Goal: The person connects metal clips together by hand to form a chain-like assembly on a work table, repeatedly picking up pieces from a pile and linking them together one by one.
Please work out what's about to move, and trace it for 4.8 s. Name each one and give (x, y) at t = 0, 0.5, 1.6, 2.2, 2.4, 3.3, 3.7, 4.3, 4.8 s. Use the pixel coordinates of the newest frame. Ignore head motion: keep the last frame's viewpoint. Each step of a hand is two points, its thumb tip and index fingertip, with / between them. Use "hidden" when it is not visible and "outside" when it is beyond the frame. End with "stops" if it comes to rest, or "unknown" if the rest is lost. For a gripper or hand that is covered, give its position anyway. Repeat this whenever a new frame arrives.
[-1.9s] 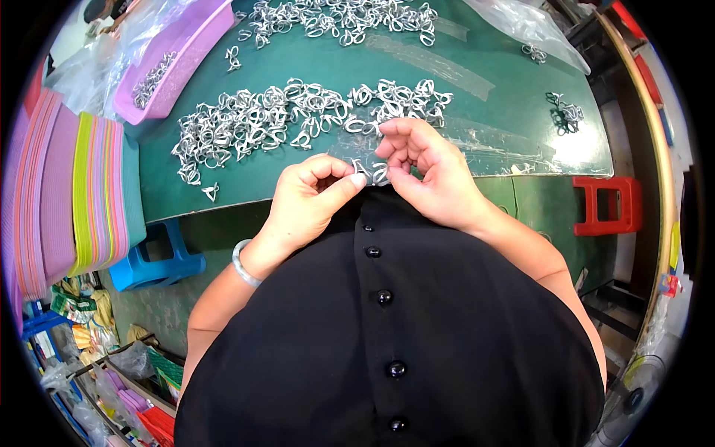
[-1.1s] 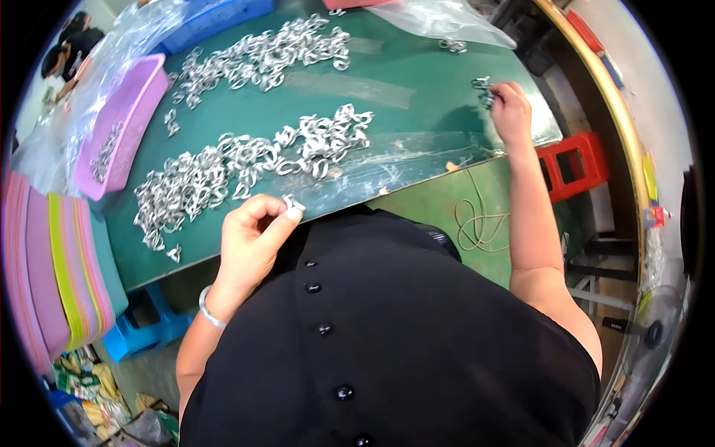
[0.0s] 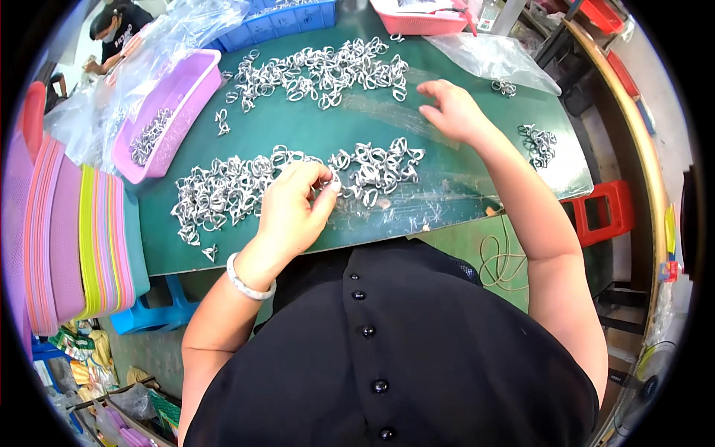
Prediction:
silver metal ring clip: hidden hidden (370, 90) (372, 104) (375, 99) (365, 95) (366, 94) (369, 99) (366, 105)
silver metal ring clip: hidden hidden (398, 86) (389, 93) (389, 93) (390, 95) (390, 96) (389, 98) (388, 104)
left hand: (333, 188)/(327, 183) (347, 117)/(346, 101) (362, 80)/(366, 86) (361, 94)/(372, 90) (360, 92)/(370, 86) (356, 95)/(367, 95) (354, 91)/(367, 98) (369, 113)/(368, 104) (364, 117)/(365, 97)
right hand: (423, 111)/(420, 92) (408, 101)/(401, 91) (410, 87)/(408, 83) (399, 98)/(396, 91) (401, 97)/(393, 83) (398, 97)/(392, 89) unknown

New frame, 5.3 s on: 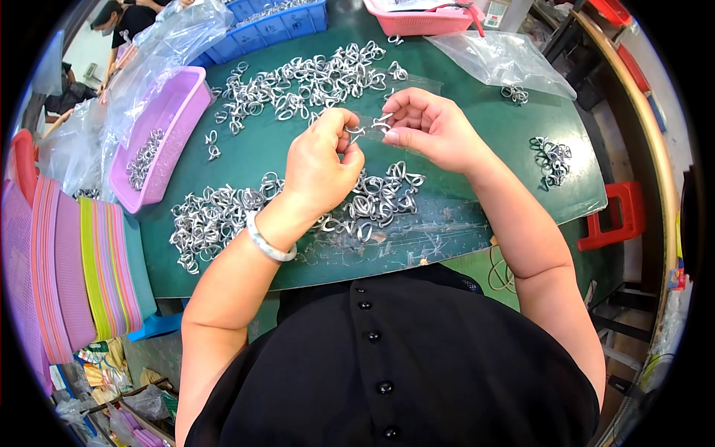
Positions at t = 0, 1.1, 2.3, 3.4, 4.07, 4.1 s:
silver metal ring clip: hidden (392, 96) (377, 111) (382, 115) stops
silver metal ring clip: hidden (418, 108) (402, 108) (402, 118) stops
right hand: (392, 134)/(385, 113) (431, 96)/(419, 88) (414, 101)/(413, 106) (409, 103)/(410, 115) (412, 110)/(407, 118) (412, 110)/(407, 118)

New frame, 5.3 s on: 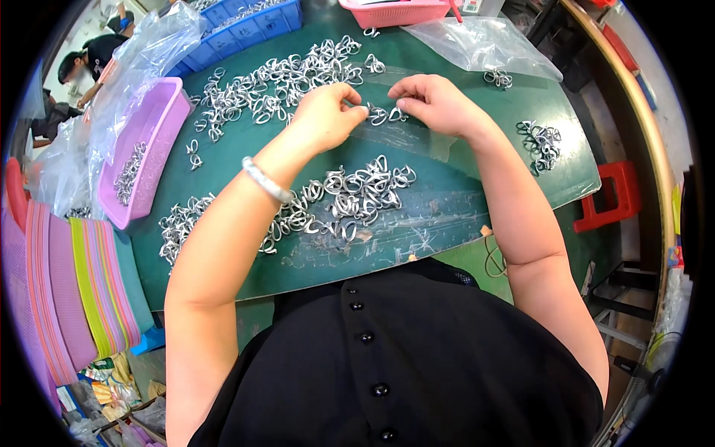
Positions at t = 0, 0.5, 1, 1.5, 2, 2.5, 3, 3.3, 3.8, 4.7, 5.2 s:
silver metal ring clip: (364, 110) (364, 107) (353, 107) (357, 103) (357, 105) (353, 108) (355, 118) (362, 160) (337, 158) stops
silver metal ring clip: (398, 114) (398, 114) (398, 114) (398, 114) (398, 114) (398, 114) (398, 114) (398, 114) (399, 116) (374, 100) (366, 105)
left hand: (360, 111)/(353, 105) (358, 107)/(358, 113) (339, 102)/(352, 108) (348, 102)/(354, 103) (350, 108)/(354, 108) (346, 114)/(349, 109) (349, 127)/(351, 119) (364, 149)/(362, 148) (289, 109)/(300, 95) (337, 127)/(335, 116) (340, 140)/(339, 130)
right hand: (399, 104)/(394, 96) (396, 124)/(392, 105) (384, 109)/(386, 102) (380, 119)/(369, 100) (381, 120)/(369, 99) (381, 121)/(380, 105) (392, 132)/(387, 118) (419, 97)/(405, 89) (398, 111)/(399, 108) (385, 111)/(382, 91) (382, 114)/(380, 103)

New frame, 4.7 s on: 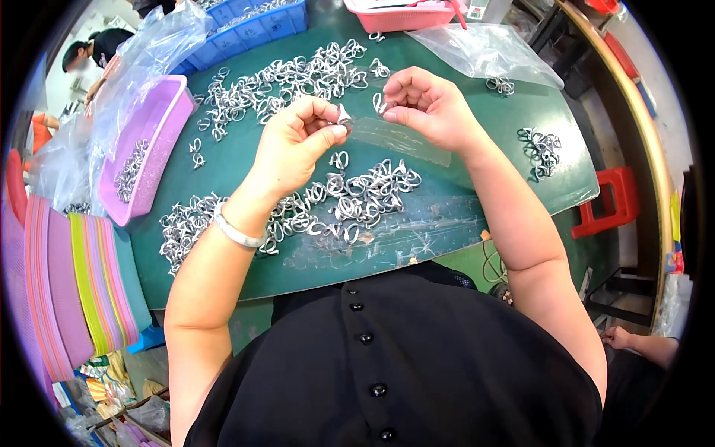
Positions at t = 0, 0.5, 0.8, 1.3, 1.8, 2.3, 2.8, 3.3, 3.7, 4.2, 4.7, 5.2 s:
silver metal ring clip: (380, 104) (372, 109) (369, 111) (363, 118) (360, 126) (358, 144) (359, 163) hidden hidden hidden hidden hidden
silver metal ring clip: (343, 116) (352, 125) (347, 122) (339, 120) (344, 114) (344, 125) (343, 161) hidden hidden hidden hidden hidden
silver metal ring clip: hidden hidden hidden hidden hidden hidden hidden (298, 122) (275, 132) (270, 164) (283, 179) (290, 181)
silver metal ring clip: hidden hidden hidden hidden hidden hidden hidden (320, 106) (322, 108) (306, 146) (310, 177) (316, 178)
left hand: (341, 130)/(339, 119) (344, 143)/(344, 133) (343, 140)/(341, 129) (323, 120)/(341, 128) (333, 131)/(343, 124) (342, 127)/(345, 132) (346, 174)/(343, 165) (295, 120)/(286, 119) (263, 129)/(273, 133) (256, 166)/(270, 163) (269, 192)/(279, 181) (279, 200)/(285, 188)
right hand: (389, 115)/(387, 95) (387, 118)/(385, 107) (385, 120)/(383, 108) (380, 125)/(372, 107) (377, 132)/(359, 107) (376, 149)/(354, 126) (380, 162)/(371, 155) (328, 114)/(317, 105) (328, 115)/(328, 106) (317, 156)/(307, 150) (328, 189)/(319, 182) (346, 200)/(339, 186)

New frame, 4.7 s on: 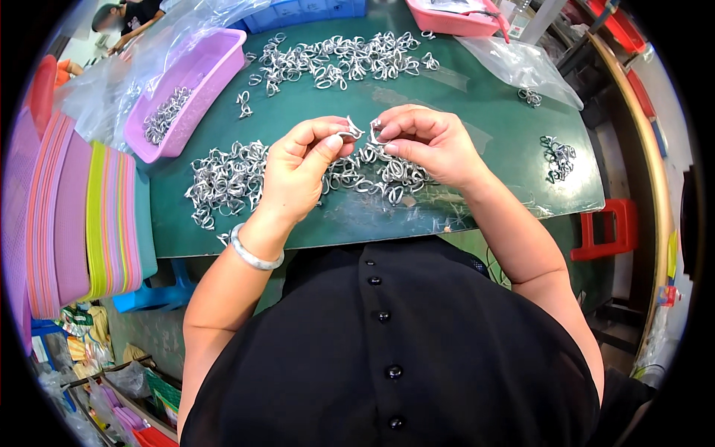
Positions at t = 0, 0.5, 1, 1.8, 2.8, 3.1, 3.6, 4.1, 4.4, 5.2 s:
silver metal ring clip: hidden hidden hidden (340, 89) (337, 103) (342, 112) (343, 123) (339, 134) (342, 133) (344, 153)
silver metal ring clip: hidden hidden hidden (385, 91) (392, 103) (378, 115) (368, 127) (365, 136) (367, 136) (360, 156)
left hand: (337, 137)/(348, 130) (345, 146)/(353, 136) (342, 156)/(350, 147) (338, 98)/(341, 80) (327, 100)/(333, 102) (332, 111)/(344, 111) (331, 121)/(344, 124) (340, 130)/(352, 136) (340, 132)/(353, 138) (347, 144)/(358, 141)
right hand: (390, 146)/(384, 138) (405, 158)/(403, 143) (407, 167)/(406, 154) (388, 102)/(377, 85) (401, 105)/(395, 99) (389, 125)/(385, 116) (383, 142)/(382, 131) (379, 153)/(378, 142) (382, 148)/(378, 139) (384, 168)/(371, 156)

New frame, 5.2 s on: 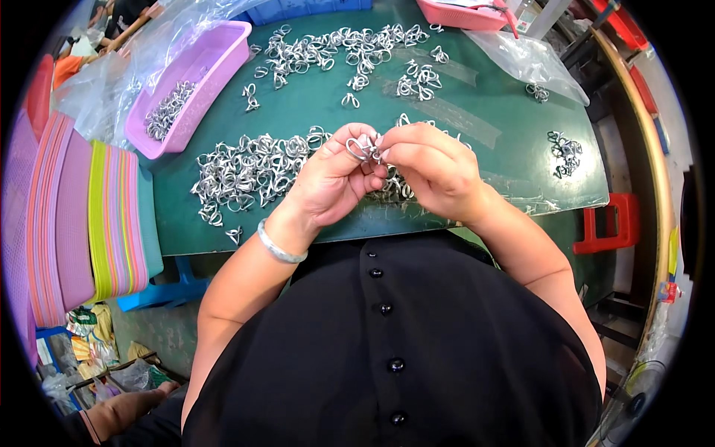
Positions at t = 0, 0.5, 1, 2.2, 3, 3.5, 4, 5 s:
silver metal ring clip: (351, 99) (351, 99) (348, 98) (384, 108) (379, 116) (377, 114) (378, 115) hidden
silver metal ring clip: hidden hidden (401, 92) (399, 107) (402, 109) (407, 111) (408, 115) hidden
left hand: (362, 139)/(372, 136) (361, 140)/(364, 141) (349, 104)/(343, 87) (385, 120)/(384, 97) (383, 132)/(383, 101) (376, 122)/(377, 100) (370, 128)/(371, 90) (376, 135)/(374, 120)
right hand: (400, 163)/(389, 152) (409, 158)/(400, 149) (405, 91)/(402, 84) (411, 108)/(407, 104) (414, 121)/(416, 116) (419, 125)/(423, 121) (420, 128)/(423, 125) (430, 111)/(427, 102)

